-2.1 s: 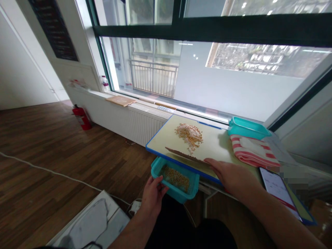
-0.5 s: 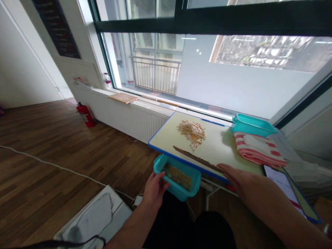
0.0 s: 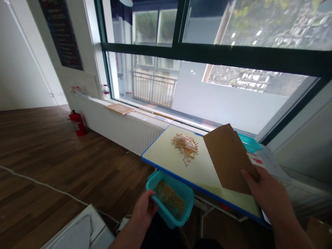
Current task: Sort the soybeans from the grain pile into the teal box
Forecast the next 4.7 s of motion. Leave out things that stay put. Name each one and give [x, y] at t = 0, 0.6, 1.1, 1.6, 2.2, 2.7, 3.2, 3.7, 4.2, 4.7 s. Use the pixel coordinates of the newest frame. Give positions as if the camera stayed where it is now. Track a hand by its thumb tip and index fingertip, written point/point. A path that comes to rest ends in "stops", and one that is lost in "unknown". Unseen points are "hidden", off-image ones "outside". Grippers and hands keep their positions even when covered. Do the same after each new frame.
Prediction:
teal plastic box with soybeans: [170, 199] [172, 198] [171, 195] [173, 198] [169, 195] [163, 194] [160, 198] [157, 194] [152, 194] [150, 192]
brown cardboard piece: [230, 159] [226, 153] [221, 150] [219, 146] [215, 145] [213, 145] [216, 154] [215, 160] [214, 161] [209, 163]
left hand: [155, 193]/[152, 193] [159, 195]/[156, 195] [162, 193]/[160, 193] [164, 198]/[162, 197] [158, 195]/[157, 193] [152, 194]/[151, 191] [149, 199]/[147, 197] [144, 194]/[141, 193] [139, 192]/[137, 192] [139, 192]/[136, 190]
right hand: [246, 170]/[248, 169] [245, 166]/[241, 152] [232, 155]/[240, 149] [222, 156]/[223, 159] [220, 155]/[224, 154] [219, 155]/[220, 158] [221, 166]/[223, 168] [220, 175]/[222, 182] [219, 176]/[221, 184] [216, 180]/[217, 187]

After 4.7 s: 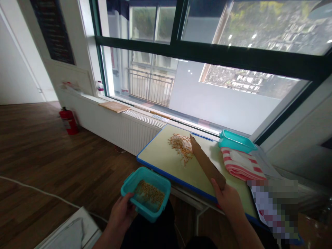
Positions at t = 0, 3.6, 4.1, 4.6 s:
teal plastic box with soybeans: [146, 194] hidden [142, 176] [140, 172]
brown cardboard piece: [206, 163] [167, 154] [169, 123] hidden
right hand: [213, 180]/[214, 187] [169, 169]/[172, 171] [174, 130]/[176, 129] unknown

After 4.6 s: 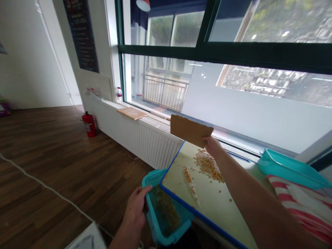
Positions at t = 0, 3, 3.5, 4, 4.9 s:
teal plastic box with soybeans: [166, 208] [146, 229] [151, 224] [158, 209] [169, 222]
brown cardboard piece: hidden [291, 192] [175, 140] [175, 153] [175, 171]
left hand: [152, 186]/[146, 191] [128, 214]/[124, 216] [136, 208]/[134, 209] [144, 193]/[143, 193] [152, 200]/[154, 196]

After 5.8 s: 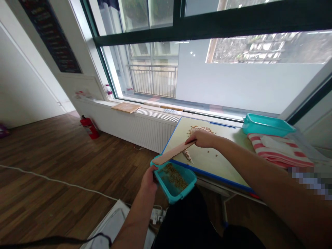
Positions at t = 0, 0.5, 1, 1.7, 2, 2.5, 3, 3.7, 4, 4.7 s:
teal plastic box with soybeans: [174, 178] [177, 179] [174, 178] [178, 180] [181, 183] [182, 184] [183, 185] [185, 185] [178, 182] [179, 183]
brown cardboard piece: [173, 153] [176, 157] [175, 154] [178, 159] [179, 161] [180, 166] [181, 170] [181, 169] [201, 130] [216, 143]
small batch of soybeans: [188, 156] [189, 158] [188, 156] [189, 158] [190, 161] [191, 162] [191, 165] [192, 164] [194, 160] [194, 160]
left hand: [158, 169]/[158, 166] [160, 168]/[158, 169] [158, 170]/[157, 168] [159, 170]/[159, 171] [163, 173]/[162, 172] [163, 175]/[162, 177] [164, 176]/[162, 180] [167, 177]/[164, 180] [162, 175]/[160, 180] [162, 176]/[161, 180]
right hand: [198, 142]/[185, 144] [200, 142]/[186, 145] [199, 141]/[186, 144] [201, 144]/[188, 146] [202, 145]/[189, 146] [205, 148]/[191, 151] [207, 152]/[193, 154] [211, 152]/[195, 154] [232, 136]/[218, 132] unknown

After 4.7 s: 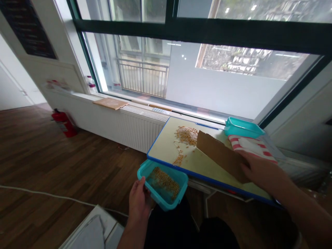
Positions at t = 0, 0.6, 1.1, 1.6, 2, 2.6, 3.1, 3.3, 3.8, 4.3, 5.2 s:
brown cardboard piece: [200, 144] [212, 156] [204, 155] [195, 155] [195, 154] [191, 155] [187, 157] [192, 156] [186, 157] [186, 160] [148, 142]
left hand: [146, 177]/[144, 182] [148, 182]/[146, 188] [147, 180]/[144, 187] [149, 181]/[147, 188] [150, 181]/[148, 187] [150, 181]/[147, 187] [149, 179]/[146, 185] [150, 178]/[147, 184] [153, 177]/[150, 183] [153, 177]/[151, 184] [144, 177]/[142, 184]

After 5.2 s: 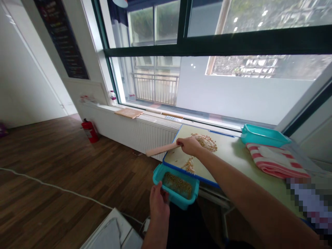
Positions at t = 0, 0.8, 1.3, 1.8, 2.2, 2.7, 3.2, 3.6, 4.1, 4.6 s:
teal plastic box with soybeans: [176, 185] [183, 189] [182, 189] [184, 191] [186, 192] [189, 193] [187, 191] [187, 189] [184, 186] [184, 187]
brown cardboard piece: [163, 149] [178, 152] [190, 154] [248, 142] [254, 200] [250, 194] [231, 180] [218, 175] [214, 180] [212, 168]
left hand: [161, 182]/[159, 188] [168, 185]/[166, 189] [168, 185]/[165, 191] [170, 188]/[168, 192] [172, 189]/[171, 193] [177, 191]/[174, 193] [174, 188]/[171, 192] [176, 186]/[171, 192] [173, 182]/[169, 189] [173, 182]/[169, 189]

